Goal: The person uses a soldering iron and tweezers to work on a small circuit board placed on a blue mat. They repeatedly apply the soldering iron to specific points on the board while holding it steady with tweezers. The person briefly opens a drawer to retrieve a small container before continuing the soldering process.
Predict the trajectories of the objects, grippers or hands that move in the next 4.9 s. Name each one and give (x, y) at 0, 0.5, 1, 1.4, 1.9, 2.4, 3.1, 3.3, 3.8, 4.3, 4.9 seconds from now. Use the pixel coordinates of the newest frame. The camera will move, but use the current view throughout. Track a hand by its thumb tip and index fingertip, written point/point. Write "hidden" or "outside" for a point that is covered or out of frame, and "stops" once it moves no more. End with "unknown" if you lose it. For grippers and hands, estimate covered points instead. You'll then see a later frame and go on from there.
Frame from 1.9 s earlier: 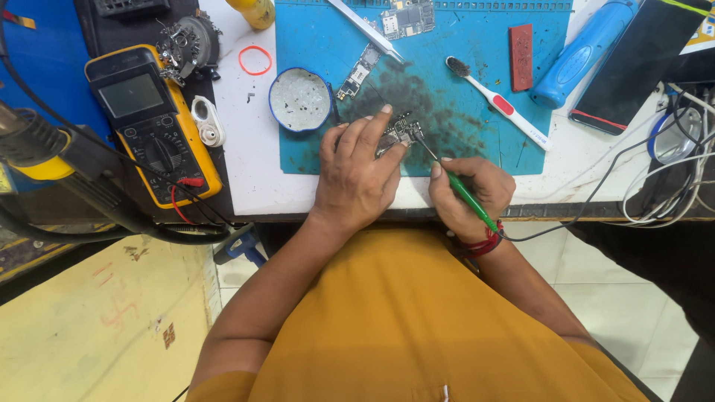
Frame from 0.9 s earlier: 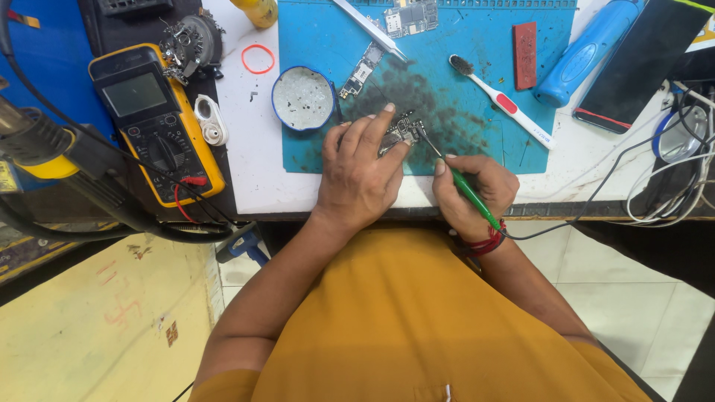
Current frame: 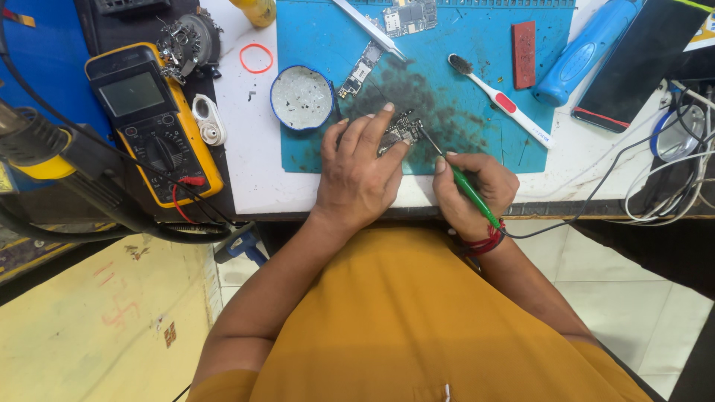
left hand: (398, 161)/(405, 144) (397, 160)/(404, 143) (397, 160)/(404, 143) (395, 162)/(403, 142) (397, 161)/(403, 142) (396, 162)/(402, 143) (396, 162)/(403, 143) (396, 161)/(403, 142) (397, 161)/(402, 144) (397, 161)/(402, 144) (401, 157)/(401, 128)

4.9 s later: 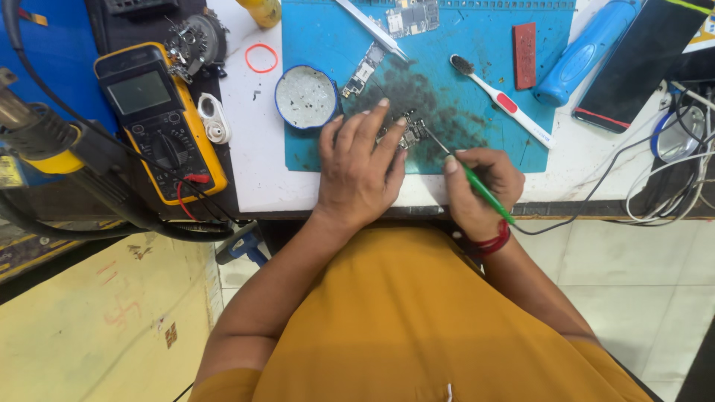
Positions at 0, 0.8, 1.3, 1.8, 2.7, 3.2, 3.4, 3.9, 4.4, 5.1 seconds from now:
left hand: (403, 156)/(402, 128) (401, 162)/(404, 147) stops
right hand: (452, 159)/(462, 156) (448, 165)/(457, 168) stops

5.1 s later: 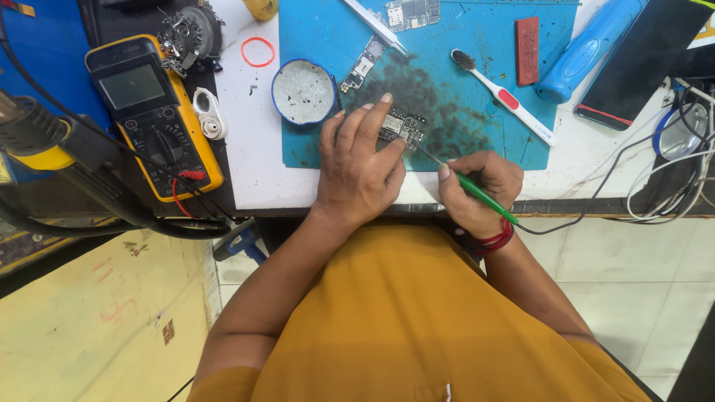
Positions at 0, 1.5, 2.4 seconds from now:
left hand: (400, 156)/(401, 143) (398, 150)/(396, 112) (405, 156)/(406, 135)
right hand: (446, 164)/(455, 167) (460, 158)/(470, 155) (445, 156)/(455, 157)

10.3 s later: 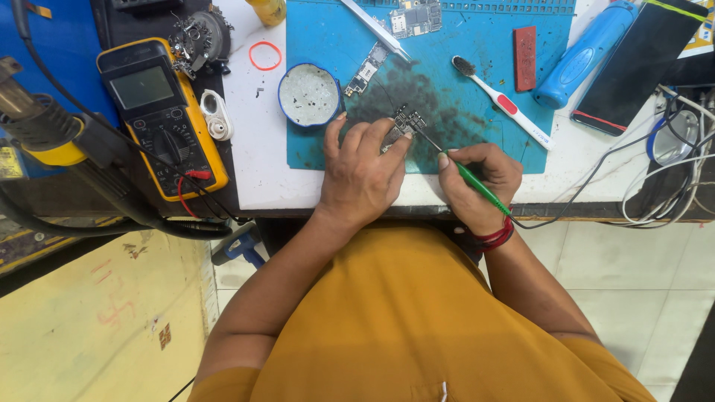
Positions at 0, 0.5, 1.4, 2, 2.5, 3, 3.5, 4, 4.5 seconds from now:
green soldering iron: (466, 173) (465, 172) (468, 173) (474, 175) (472, 175) (473, 173) (486, 169) (505, 173) (473, 112)
left hand: (399, 158)/(407, 136) (400, 158)/(407, 136) (400, 159)/(407, 135) (393, 157)/(402, 140) (396, 156)/(403, 139) (395, 157)/(404, 139) (395, 160)/(402, 142) (395, 161)/(399, 144) (394, 159)/(394, 145)
right hand: (445, 156)/(456, 156) (443, 156)/(454, 157) (449, 155)/(458, 153) (450, 156)/(459, 158) (448, 156)/(456, 157) (449, 156)/(457, 157) (465, 146)/(473, 144) (474, 139)/(475, 122) (432, 104)/(456, 68)

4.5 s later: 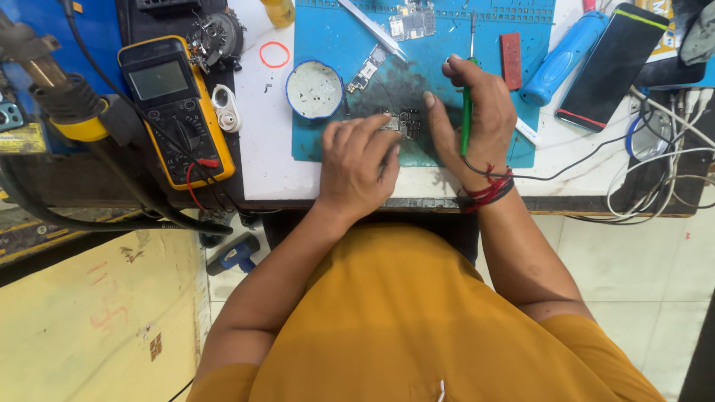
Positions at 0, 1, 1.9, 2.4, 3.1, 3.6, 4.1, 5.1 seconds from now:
green soldering iron: (467, 100) (462, 132) hidden hidden (459, 100) (441, 161) (437, 166) (462, 171)
metal tweezers: (372, 27) (385, 99) (279, 125) (282, 124) (273, 125) (281, 124) (286, 123) (358, 139)
left hand: (394, 149)/(395, 135) (383, 143)/(377, 110) (310, 115)/(303, 102) (314, 116)/(307, 104) (306, 115)/(299, 104) (307, 115)/(301, 102) (312, 111)/(306, 100) (388, 136)/(386, 128)
right hand: (430, 96)/(452, 59) (423, 103)/(438, 94) unknown

